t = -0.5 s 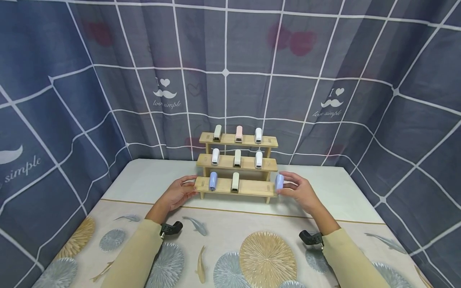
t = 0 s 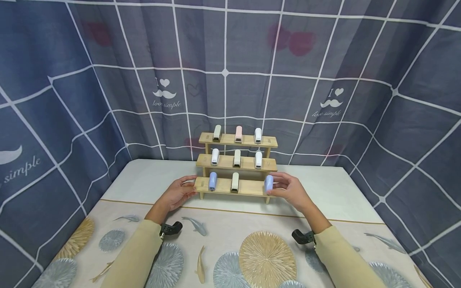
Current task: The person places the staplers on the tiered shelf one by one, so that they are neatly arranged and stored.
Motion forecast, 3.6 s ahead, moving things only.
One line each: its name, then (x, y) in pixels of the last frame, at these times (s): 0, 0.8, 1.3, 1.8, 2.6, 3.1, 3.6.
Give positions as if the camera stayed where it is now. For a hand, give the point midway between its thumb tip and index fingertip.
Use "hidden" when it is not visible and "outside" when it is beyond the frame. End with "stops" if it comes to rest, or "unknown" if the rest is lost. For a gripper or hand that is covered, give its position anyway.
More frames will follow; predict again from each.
small light blue stapler: (269, 183) (259, 184) stops
right hand: (268, 185) (257, 185) stops

